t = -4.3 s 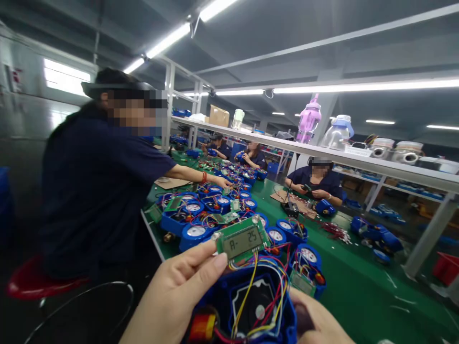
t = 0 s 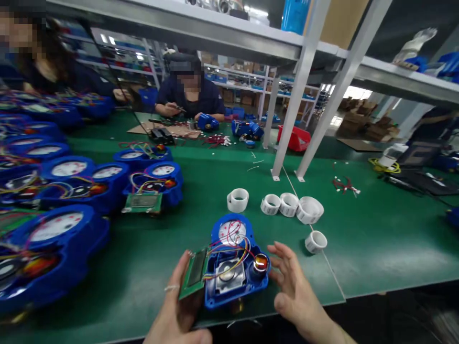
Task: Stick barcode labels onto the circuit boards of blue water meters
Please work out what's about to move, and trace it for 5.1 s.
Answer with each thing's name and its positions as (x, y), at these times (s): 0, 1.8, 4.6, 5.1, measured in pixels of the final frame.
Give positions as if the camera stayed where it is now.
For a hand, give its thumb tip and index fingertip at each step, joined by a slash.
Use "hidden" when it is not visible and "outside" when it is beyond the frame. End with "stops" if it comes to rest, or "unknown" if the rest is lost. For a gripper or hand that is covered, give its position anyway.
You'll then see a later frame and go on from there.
blue water meter: (235, 263) (232, 249) stops
green circuit board with LCD: (195, 272) (285, 222) (203, 246) (203, 246)
roll of white barcode labels: (288, 204) (288, 204) (308, 255) (316, 265)
right hand: (285, 303)/(275, 249) (324, 218)/(314, 208) (315, 272)/(319, 276) (332, 279)/(332, 286)

